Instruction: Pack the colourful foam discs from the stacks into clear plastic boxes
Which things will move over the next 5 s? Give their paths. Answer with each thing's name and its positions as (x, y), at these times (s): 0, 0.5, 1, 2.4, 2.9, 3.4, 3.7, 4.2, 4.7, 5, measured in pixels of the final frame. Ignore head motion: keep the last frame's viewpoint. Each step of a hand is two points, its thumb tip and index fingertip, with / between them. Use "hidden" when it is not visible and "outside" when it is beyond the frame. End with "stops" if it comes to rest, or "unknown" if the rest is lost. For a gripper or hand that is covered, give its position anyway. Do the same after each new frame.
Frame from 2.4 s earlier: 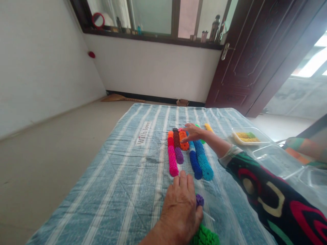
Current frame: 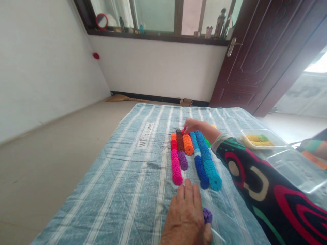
short red foam disc stack: (184, 131) (185, 132) (184, 132) (195, 142) (229, 239) (223, 236) (223, 237) hidden hidden hidden
left hand: (204, 225)/(196, 186) (203, 224)/(196, 186) (203, 224)/(196, 187) (207, 217)/(200, 186) (211, 215)/(200, 187) (207, 214)/(201, 182) (207, 221)/(201, 203) (206, 230)/(203, 226) (208, 234)/(205, 223) (205, 233)/(205, 219)
right hand: (184, 134)/(185, 131) (184, 134)/(185, 131) (183, 135)/(186, 131) (195, 147)/(198, 142) (229, 233)/(221, 238) (226, 227)/(221, 233) (225, 229)/(221, 233) (220, 230)/(220, 234) stops

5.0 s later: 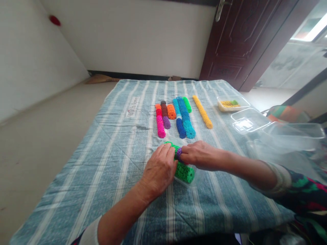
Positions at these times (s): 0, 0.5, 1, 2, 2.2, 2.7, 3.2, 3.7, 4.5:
short red foam disc stack: hidden hidden (193, 165) (194, 162) (194, 162) (194, 162) (193, 162) (193, 162) (194, 155)
clear plastic box with green and purple discs: (179, 167) (179, 167) (179, 167) (179, 167) (179, 167) (179, 167) (179, 167) (178, 164) (178, 160)
left hand: (175, 160)/(176, 153) (175, 159)/(174, 157) (175, 160)/(174, 159) (185, 159)/(186, 158) (186, 161)/(185, 159) (191, 163)/(189, 161) (168, 146)/(170, 144) (160, 148)/(164, 150) (162, 152)/(151, 160)
right hand: (186, 158)/(187, 161) (188, 158)/(188, 161) (191, 157)/(191, 162) (197, 152)/(194, 155) (198, 155)/(194, 154) (196, 159)/(195, 161) (197, 158)/(196, 157) (198, 159)/(196, 147) (200, 150)/(198, 139)

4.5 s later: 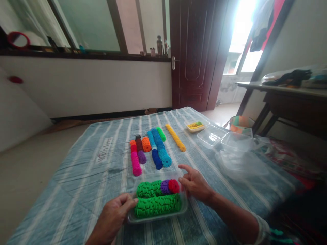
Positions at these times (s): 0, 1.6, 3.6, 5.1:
short red foam disc stack: (174, 186) (202, 177) hidden hidden
clear plastic box with green and purple discs: (157, 199) (190, 181) hidden (205, 137)
empty clear plastic box: (212, 135) (212, 135) (219, 128) (203, 115)
empty clear plastic box: (238, 142) (234, 141) (199, 159) (199, 159)
left hand: (140, 196)/(128, 211) (173, 178)/(163, 186) unknown
right hand: (178, 179)/(177, 168) (247, 139)/(244, 144) (204, 131)/(203, 132) (204, 123)/(208, 129)

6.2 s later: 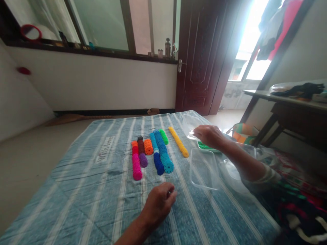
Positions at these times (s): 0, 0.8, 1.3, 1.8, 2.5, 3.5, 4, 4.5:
empty clear plastic box: (194, 127) (200, 124) stops
right hand: (195, 133)/(199, 138) (198, 128)/(199, 129) (204, 128)/(204, 128) (217, 159)/(220, 165) (222, 198)/(221, 206) (220, 191)/(219, 199) (220, 191)/(218, 200) (267, 175)/(265, 172)

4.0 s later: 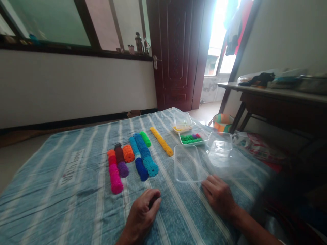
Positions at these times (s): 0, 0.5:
right hand: (206, 184)/(206, 193) (242, 159)/(240, 157)

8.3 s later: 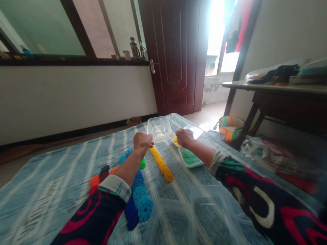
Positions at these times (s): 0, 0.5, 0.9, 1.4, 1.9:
empty clear plastic box: (159, 129) (151, 132) (154, 132) (169, 130) (183, 132)
left hand: (156, 136)/(153, 137) (146, 139)/(144, 143) (149, 139)/(147, 142) (165, 137)/(162, 138) (173, 139)/(171, 142)

